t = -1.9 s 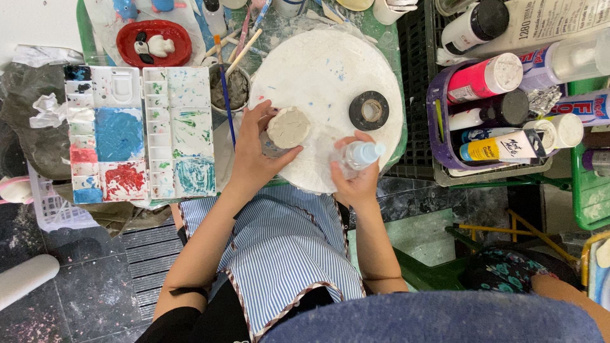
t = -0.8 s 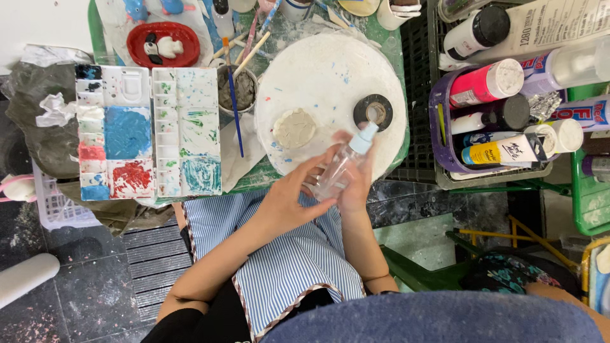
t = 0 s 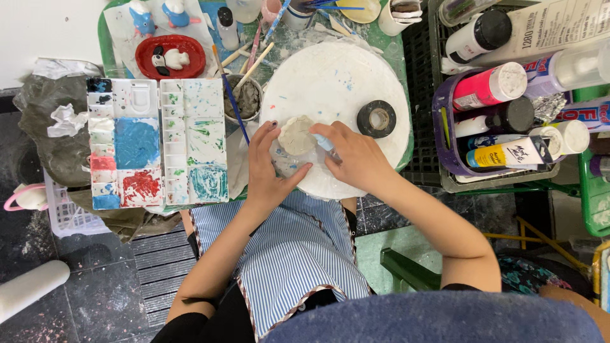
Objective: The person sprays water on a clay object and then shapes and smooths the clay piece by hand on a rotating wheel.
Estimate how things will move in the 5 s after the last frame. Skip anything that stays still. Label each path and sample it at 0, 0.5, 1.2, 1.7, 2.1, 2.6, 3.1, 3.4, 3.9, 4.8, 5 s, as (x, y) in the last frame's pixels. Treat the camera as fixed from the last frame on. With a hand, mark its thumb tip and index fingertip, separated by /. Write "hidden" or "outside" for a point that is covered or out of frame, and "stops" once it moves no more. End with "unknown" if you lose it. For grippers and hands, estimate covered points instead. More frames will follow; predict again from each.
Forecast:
clear spray bottle with light blue nozzle: (331, 149) (330, 145) (316, 150) (333, 145) (374, 126) stops
left hand: (307, 165)/(276, 129) (300, 172)/(271, 134) (293, 176)/(266, 137) (296, 169)/(291, 140) (302, 164)/(297, 139) (304, 153)/(279, 118) (297, 150)/(281, 118) (299, 149)/(280, 119) (303, 153)/(284, 119) (302, 155)/(288, 125) (302, 157)/(289, 126)
right hand: (328, 158)/(314, 126) (331, 156)/(312, 125) (323, 162)/(296, 139) (328, 148)/(318, 124) (360, 123)/(412, 104) (303, 164)/(309, 146) (296, 158)/(295, 136) (301, 160)/(300, 139) (297, 157)/(305, 127) (294, 159)/(307, 124) (296, 156)/(309, 122)

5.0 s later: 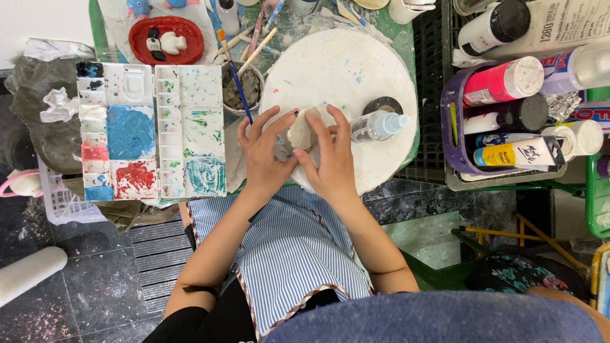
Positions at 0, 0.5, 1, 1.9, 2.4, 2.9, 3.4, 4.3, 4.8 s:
round clay piece on a small clear cup: (302, 130) (304, 130) (307, 130) (310, 131) (309, 133) (308, 131) (308, 130) (309, 132) (295, 140)
clear spray bottle with light blue nozzle: (379, 126) (379, 126) (379, 126) (379, 126) (379, 126) (379, 126) (379, 126) (375, 135) (339, 157)
left hand: (303, 151)/(291, 119) (305, 149)/(293, 119) (308, 153)/(296, 120) (309, 154)/(297, 121) (310, 153)/(297, 122) (311, 150)/(295, 119) (309, 151)/(294, 118) (312, 153)/(298, 116) (283, 157)/(294, 114)
right hand: (297, 150)/(312, 115) (295, 155)/(304, 120) (300, 157)/(303, 128) (301, 165)/(300, 137) (322, 155)/(322, 137) (322, 155)/(327, 133) (312, 164)/(316, 141) (359, 137)/(407, 93) (322, 163)/(327, 130)

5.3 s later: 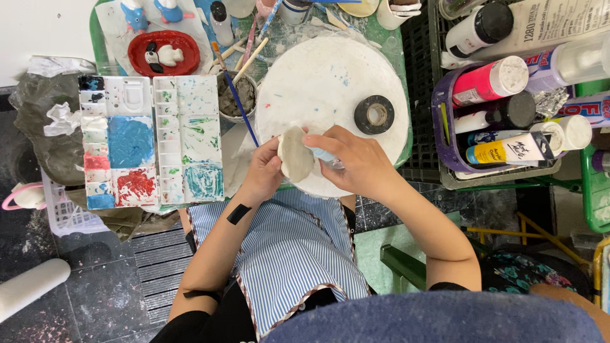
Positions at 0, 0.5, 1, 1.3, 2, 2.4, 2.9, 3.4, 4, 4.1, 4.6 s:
clear spray bottle with light blue nozzle: (329, 157) (323, 155) (324, 146) (322, 142) (330, 157) (330, 158) (369, 129) stops
left hand: (276, 160)/(298, 135) (271, 155)/(303, 143) (271, 145)/(306, 135) (268, 140)/(302, 134) (274, 135)/(304, 126) (271, 132)/(304, 124) (270, 132)/(302, 121) (269, 133)/(303, 122) (274, 139)/(305, 124) (274, 140)/(305, 125) (277, 144)/(303, 123)
right hand: (320, 166)/(307, 136) (323, 158)/(296, 141) (321, 154)/(293, 139) (320, 155)/(289, 141) (331, 171)/(303, 160) (329, 175)/(304, 160) (348, 133)/(406, 112) (315, 172)/(322, 164) (310, 168)/(315, 162) stops

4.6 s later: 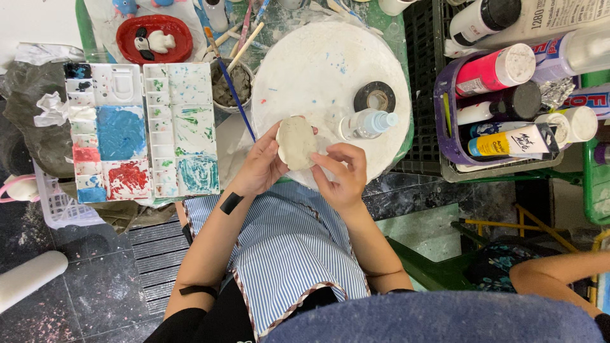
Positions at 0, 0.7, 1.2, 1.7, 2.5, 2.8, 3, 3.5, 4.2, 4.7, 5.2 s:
round clay piece on a small clear cup: (296, 143) (297, 145) (300, 147) (301, 149) (301, 152) (302, 154) (302, 156) (304, 160) (309, 161) stops
left hand: (273, 140)/(300, 118) (274, 145)/(299, 118) (278, 148)/(300, 118) (281, 154)/(300, 119) (283, 161)/(301, 124) (283, 164)/(303, 126) (282, 165)/(304, 127) (286, 171)/(307, 133) (291, 172)/(311, 135) (296, 175)/(310, 133) (302, 181)/(312, 130)
right hand: (312, 164)/(317, 157) (311, 164)/(320, 155) (306, 190)/(314, 159) (307, 193)/(314, 153) (307, 194)/(312, 156) (307, 186)/(311, 149) (304, 191)/(308, 152) (299, 200)/(306, 156) (300, 201)/(308, 162) (297, 189)/(308, 162) (298, 187)/(309, 169)

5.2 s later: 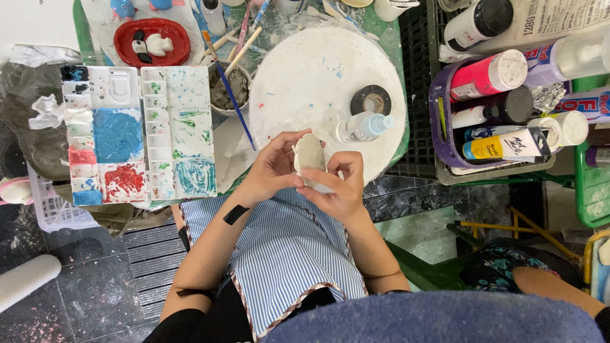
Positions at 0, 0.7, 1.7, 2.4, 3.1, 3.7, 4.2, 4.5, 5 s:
round clay piece on a small clear cup: (310, 160) (309, 161) (307, 169) (305, 168) (299, 164) (288, 160) (295, 161) (299, 165) (301, 163)
left hand: (301, 183)/(311, 132) (301, 183)/(308, 131) (293, 192)/(307, 143) (292, 190)/(305, 142) (282, 183)/(299, 139) (270, 175)/(294, 132) (287, 187)/(295, 132) (292, 192)/(297, 137) (303, 194)/(302, 137)
right hand: (297, 189)/(307, 170) (297, 201)/(314, 158) (307, 195)/(325, 143) (300, 198)/(311, 153) (306, 214)/(300, 170) (308, 207)/(311, 172) (308, 209)/(312, 162) (313, 207)/(314, 161) (316, 194)/(321, 153)

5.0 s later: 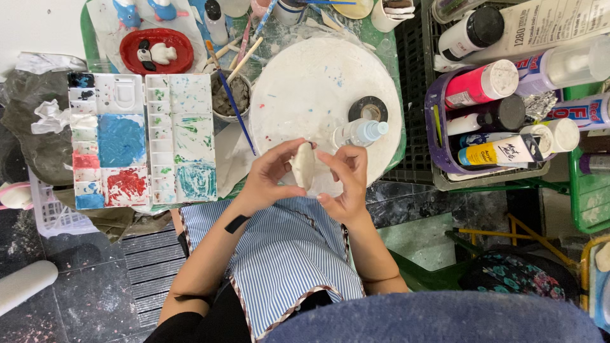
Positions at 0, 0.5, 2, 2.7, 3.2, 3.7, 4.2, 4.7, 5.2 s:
clear spray bottle with light blue nozzle: (360, 133) (360, 133) (339, 162) (340, 164) (357, 140) (362, 146) stops
left hand: (304, 196)/(303, 141) (313, 192)/(306, 147) (312, 189)/(307, 143) (313, 186)/(307, 141) (311, 184)/(305, 141) (311, 177)/(301, 145) stops
right hand: (317, 196)/(321, 157) (313, 194)/(323, 165) (330, 171)/(320, 152) (330, 173)/(319, 156) (335, 140)/(393, 121) (315, 180)/(331, 169) (311, 174)/(319, 165) (308, 175)/(315, 161) (307, 182)/(317, 171)

